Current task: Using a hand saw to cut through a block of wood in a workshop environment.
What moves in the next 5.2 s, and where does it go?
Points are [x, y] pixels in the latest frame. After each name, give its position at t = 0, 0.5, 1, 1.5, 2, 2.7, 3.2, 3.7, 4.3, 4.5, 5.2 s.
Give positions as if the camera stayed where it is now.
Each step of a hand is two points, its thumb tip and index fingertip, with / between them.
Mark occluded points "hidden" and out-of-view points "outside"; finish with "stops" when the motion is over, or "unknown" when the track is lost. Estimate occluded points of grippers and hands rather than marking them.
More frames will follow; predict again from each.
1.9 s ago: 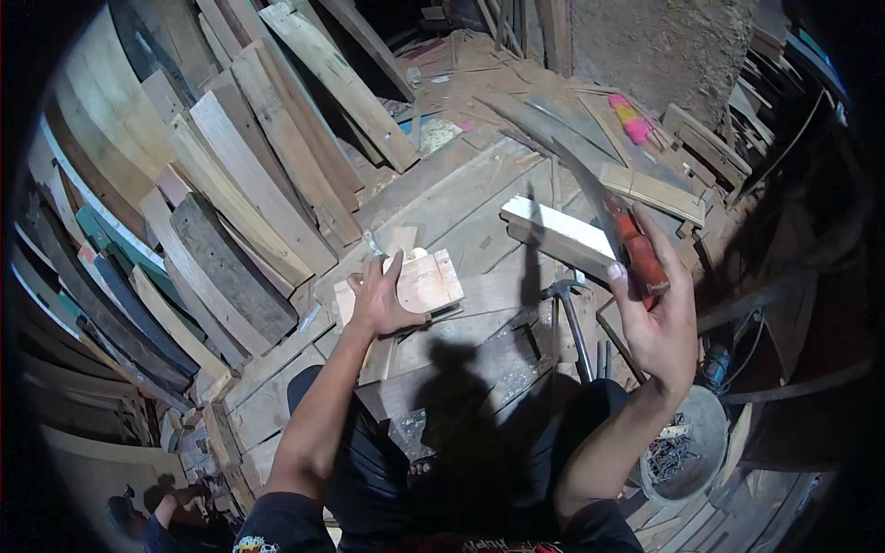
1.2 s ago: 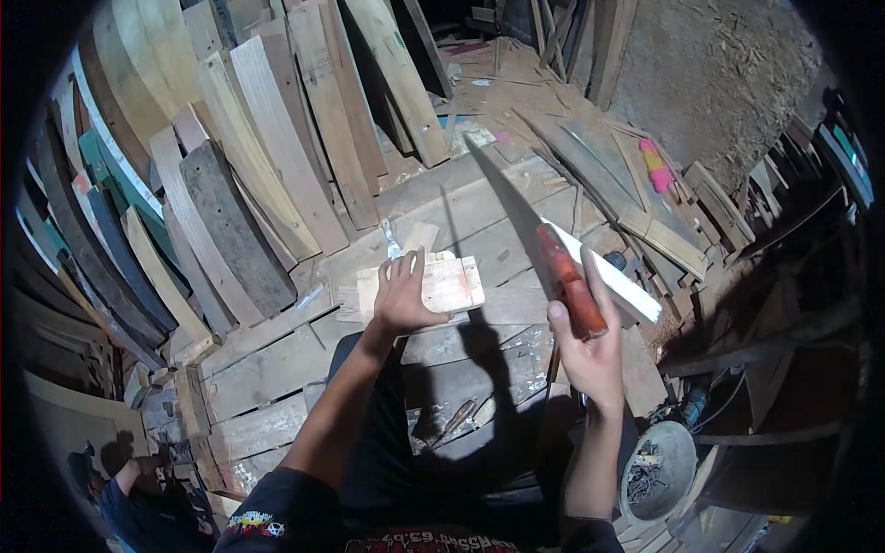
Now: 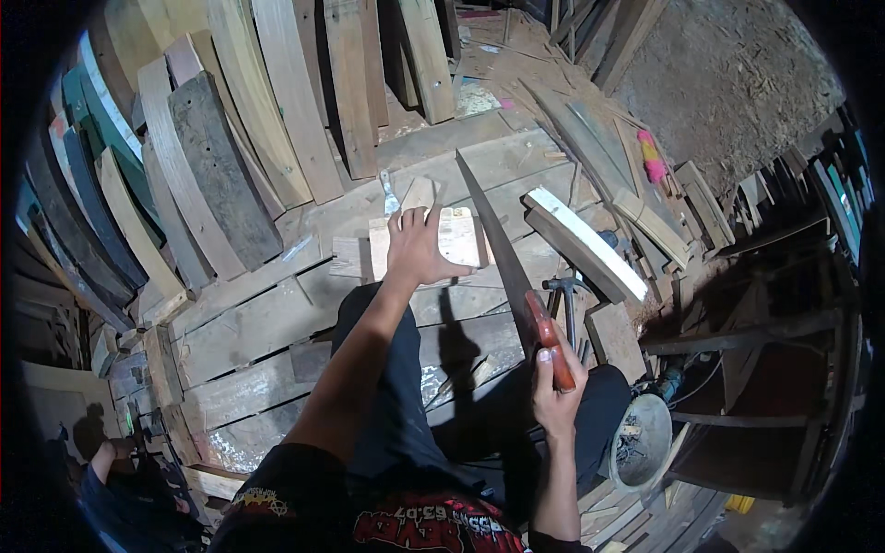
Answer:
hand saw with red handle: [517, 281] [508, 247] [497, 236] [498, 260] [505, 294] [510, 254] [508, 239] [508, 249] [520, 298] [521, 320] [514, 256]
right hand: [541, 350]/[550, 323] [520, 298]/[532, 283] [504, 300]/[510, 321] [505, 329]/[512, 350] [514, 365]/[515, 378] [518, 320]/[522, 342] [519, 300]/[521, 316] [515, 308]/[519, 326] [536, 370]/[534, 377] [536, 411]/[535, 420] [522, 315]/[528, 336]

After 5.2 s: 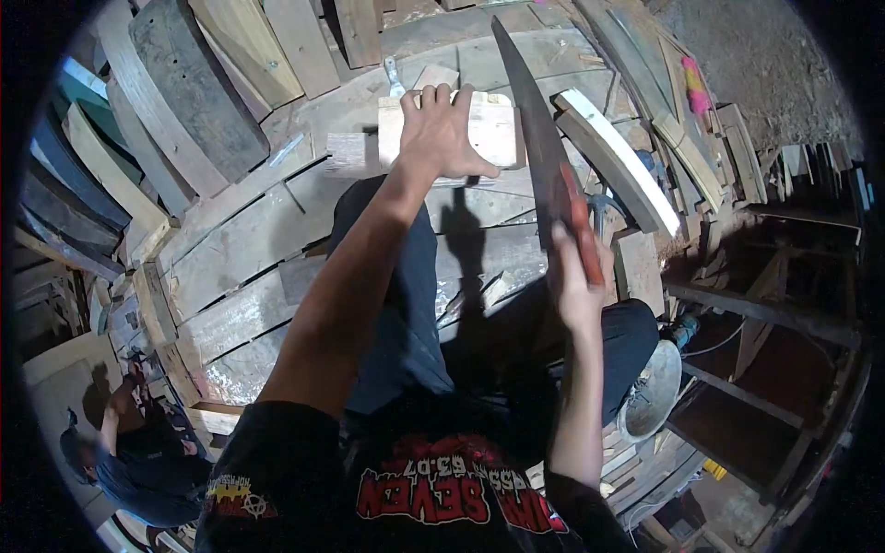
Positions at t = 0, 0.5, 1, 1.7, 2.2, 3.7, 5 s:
hand saw with red handle: [549, 163] [549, 155] [542, 155] [546, 132] [565, 67] hidden [525, 289]
pale wooden block: [451, 131] [451, 130] [442, 131] [444, 125] [429, 126] hidden [427, 255]
right hand: [555, 238]/[558, 263] [558, 238]/[560, 264] [541, 229]/[543, 252] [552, 173]/[549, 177] [540, 64]/[538, 85] unknown

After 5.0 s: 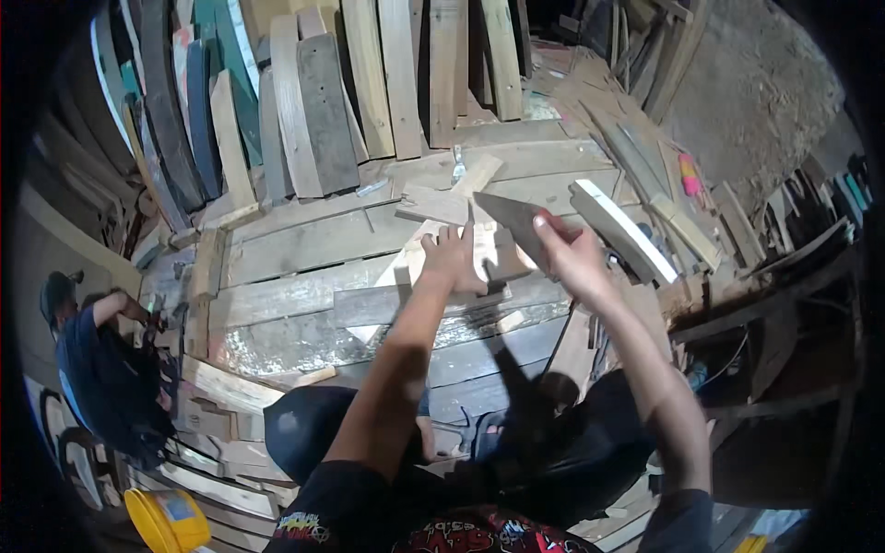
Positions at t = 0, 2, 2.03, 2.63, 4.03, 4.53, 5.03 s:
hand saw with red handle: [526, 224] [517, 253] [517, 253] [522, 220] [561, 268] [560, 267] [554, 241]
pale wooden block: [463, 253] [446, 252] [446, 254] [455, 233] [479, 229] stops
left hand: [483, 291]/[467, 220] [468, 295]/[460, 222] [469, 295]/[461, 220] [477, 267]/[466, 197] [494, 263]/[487, 199] stops
right hand: [539, 221]/[535, 229] [521, 304]/[524, 325] [524, 304]/[525, 324] [526, 259]/[526, 273] [567, 302]/[567, 277] [566, 310]/[564, 325] [553, 285]/[553, 298]

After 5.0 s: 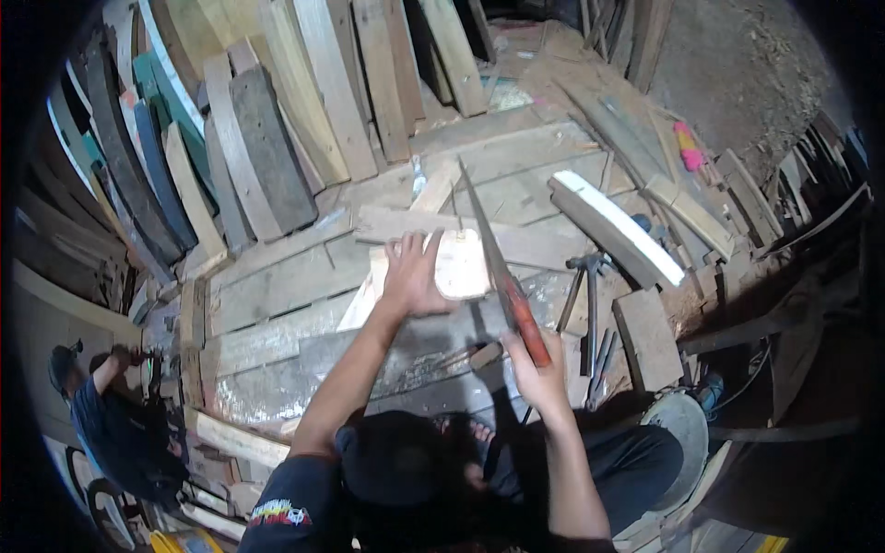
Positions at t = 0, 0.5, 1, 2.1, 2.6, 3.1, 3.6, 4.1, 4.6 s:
hand saw with red handle: [503, 276] [498, 264] [485, 247] [506, 323] [510, 332] [518, 337] [485, 251] [490, 289] [496, 313]
pale wooden block: [431, 267] [430, 272] [425, 264] [421, 271] [420, 270] [423, 271] [428, 286] [427, 281] [421, 281]
left hand: [451, 303]/[432, 230] [447, 308]/[432, 235] [447, 303]/[430, 231] [444, 309]/[427, 235] [447, 306]/[423, 234] [442, 308]/[426, 236] [452, 321]/[435, 246] [450, 316]/[432, 241] [452, 313]/[430, 240]
right hand: [505, 336]/[508, 348] [503, 326]/[510, 347] [493, 305]/[495, 314] [518, 388]/[517, 388] [517, 402]/[520, 383] [530, 408]/[529, 389] [486, 287]/[506, 282] [496, 337]/[501, 340] [514, 388]/[529, 383]

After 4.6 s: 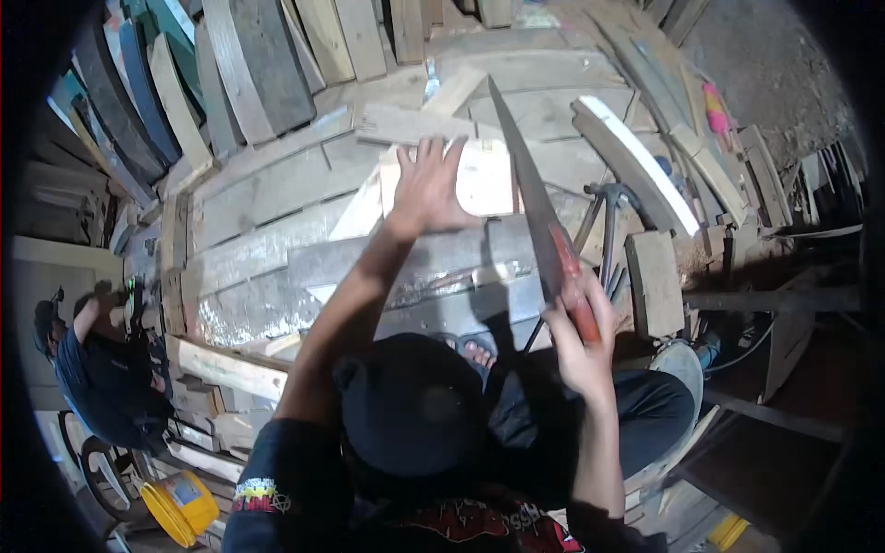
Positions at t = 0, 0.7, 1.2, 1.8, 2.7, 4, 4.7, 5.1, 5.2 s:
hand saw with red handle: [543, 221] [549, 185] [536, 154] [541, 187] [546, 164] [549, 228] [534, 239] [534, 191] [547, 264]
pale wooden block: [448, 180] [463, 187] [459, 189] [461, 194] [468, 189] [460, 190] [445, 193] [454, 195] [448, 185]
left hand: [478, 219]/[464, 136] [480, 228]/[471, 145] [486, 233]/[478, 150] [478, 240]/[466, 157] [486, 235]/[476, 151] [478, 234]/[468, 149] [471, 236]/[458, 151] stops
right hand: [553, 311]/[571, 307] [540, 259]/[553, 250] [539, 223]/[551, 220] [530, 251]/[542, 246] [536, 223]/[547, 215] [555, 305]/[570, 292] [541, 324]/[553, 318] [526, 267]/[537, 249] [543, 356]/[556, 344]

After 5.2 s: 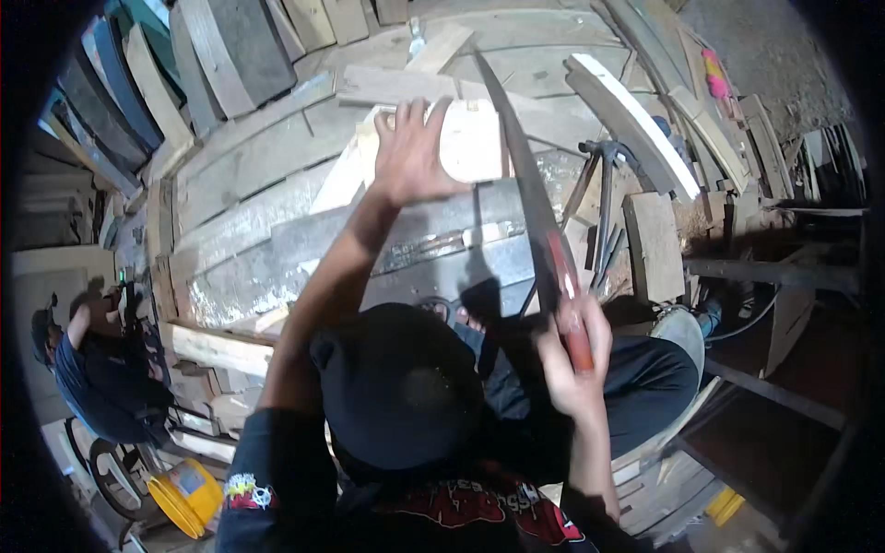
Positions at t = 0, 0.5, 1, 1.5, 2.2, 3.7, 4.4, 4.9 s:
hand saw with red handle: [541, 221] [560, 248] [562, 243] [556, 234] [535, 126] [551, 243] [534, 196] [564, 234]
pale wooden block: [434, 144] [450, 139] [448, 137] [446, 140] [448, 131] [432, 134] [436, 154] [452, 148]
right hand: [538, 321]/[553, 308] [555, 357]/[571, 352] [565, 348]/[579, 345] [557, 325]/[571, 320] [540, 197]/[555, 161] [550, 338]/[563, 315] [548, 273]/[566, 266] [562, 332]/[579, 328]

